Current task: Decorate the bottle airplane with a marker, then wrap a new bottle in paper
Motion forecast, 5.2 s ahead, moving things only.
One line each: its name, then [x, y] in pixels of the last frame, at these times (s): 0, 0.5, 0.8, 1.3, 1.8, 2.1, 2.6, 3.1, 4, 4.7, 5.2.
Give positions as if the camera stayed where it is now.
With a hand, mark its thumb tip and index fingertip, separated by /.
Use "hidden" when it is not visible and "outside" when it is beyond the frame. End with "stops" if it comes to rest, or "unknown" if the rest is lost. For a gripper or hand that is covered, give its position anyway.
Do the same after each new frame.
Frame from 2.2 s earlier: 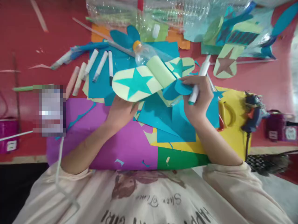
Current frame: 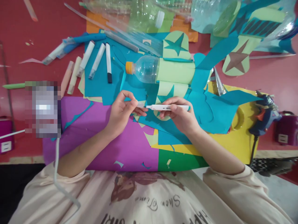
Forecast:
bottle airplane with green star wings and orange cap: [171, 71] [171, 71] [171, 71] [171, 71] [171, 71] [171, 71] [171, 71] [171, 71] [162, 77] [147, 80] [150, 95]
white marker with teal end: [168, 108] [166, 111] [165, 113] [105, 51] stops
small clear marker cap: [140, 105] [145, 110] [144, 112] hidden hidden hidden hidden hidden hidden hidden hidden
cream marker: [74, 75] [74, 75] [74, 75] [72, 68] [71, 63] [148, 99] [171, 129] [244, 93] [206, 87] [167, 133] [221, 106]
left hand: [140, 99]/[133, 102] [147, 108]/[144, 110] [148, 112]/[145, 115] [85, 67]/[80, 61] [73, 75]/[71, 73] [132, 104]/[135, 97] [158, 133]/[157, 126] [95, 80]/[93, 71] [141, 114]/[147, 111] [149, 120]/[137, 85] [107, 87]/[111, 79]
right hand: [170, 106]/[164, 106] [162, 110]/[159, 108] [162, 113]/[158, 112] [164, 113]/[156, 106] [162, 114]/[156, 113] [156, 123]/[151, 109] [155, 130]/[142, 120] [228, 87]/[240, 75] [183, 91]/[201, 68] [152, 134]/[153, 126] [199, 101]/[214, 92]

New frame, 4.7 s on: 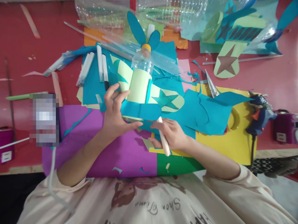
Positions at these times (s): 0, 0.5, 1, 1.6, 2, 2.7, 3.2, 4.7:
bottle airplane with green star wings and orange cap: [140, 87] [144, 101] [152, 100] [154, 98] [153, 99] [154, 99] [153, 100] hidden
cream marker: [163, 137] [209, 109] [182, 107] [185, 88] [182, 91] [179, 95] stops
left hand: [144, 125]/[131, 92] [103, 95]/[108, 87] [127, 107]/[125, 86] [138, 116]/[131, 92] stops
right hand: [148, 138]/[149, 130] [190, 105]/[202, 96] [165, 109]/[165, 98] [167, 77]/[163, 89] [154, 87]/[164, 96] [153, 91]/[161, 101] [152, 94]/[164, 104] [157, 90]/[166, 99]

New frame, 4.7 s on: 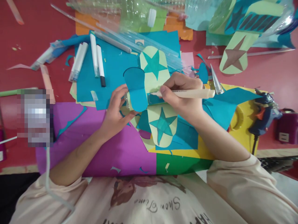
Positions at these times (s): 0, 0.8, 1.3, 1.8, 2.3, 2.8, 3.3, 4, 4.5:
cream marker: [184, 94] [187, 95] [186, 96] [193, 90] [183, 96] [185, 95] [199, 86] [186, 95] [186, 96]
right hand: [158, 87]/[168, 98] [162, 92]/[174, 102] [159, 95]/[170, 103] [160, 84]/[170, 97] [152, 93]/[165, 101] [157, 95]/[169, 102] [165, 80]/[175, 95] [153, 89]/[165, 99] [152, 94]/[165, 101]

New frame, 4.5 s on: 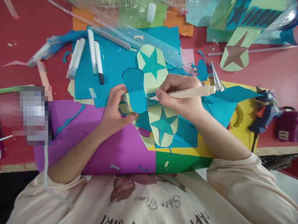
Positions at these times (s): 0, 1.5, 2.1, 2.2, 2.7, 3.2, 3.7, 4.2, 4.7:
right hand: [151, 91]/[164, 98] [153, 91]/[166, 99] [152, 89]/[166, 98] [152, 90]/[166, 99] [152, 88]/[166, 98] [153, 85]/[166, 94] [155, 93]/[168, 99] [155, 84]/[166, 94] [154, 95]/[166, 101]

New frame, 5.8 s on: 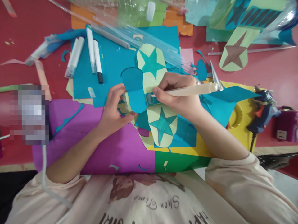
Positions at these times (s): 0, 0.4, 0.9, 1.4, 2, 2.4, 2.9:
right hand: [144, 90]/[163, 96] [147, 97]/[164, 101] [147, 91]/[163, 97] [147, 98]/[164, 101] [149, 91]/[164, 98] [149, 85]/[162, 95] [148, 89]/[165, 97]

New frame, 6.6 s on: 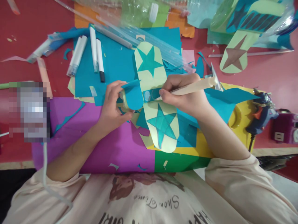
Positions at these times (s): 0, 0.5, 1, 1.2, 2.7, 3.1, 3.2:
right hand: [158, 91]/[172, 97] [153, 83]/[164, 91] [160, 84]/[171, 93] [160, 87]/[173, 93] [153, 84]/[166, 92] [152, 88]/[167, 95] [152, 89]/[167, 96]

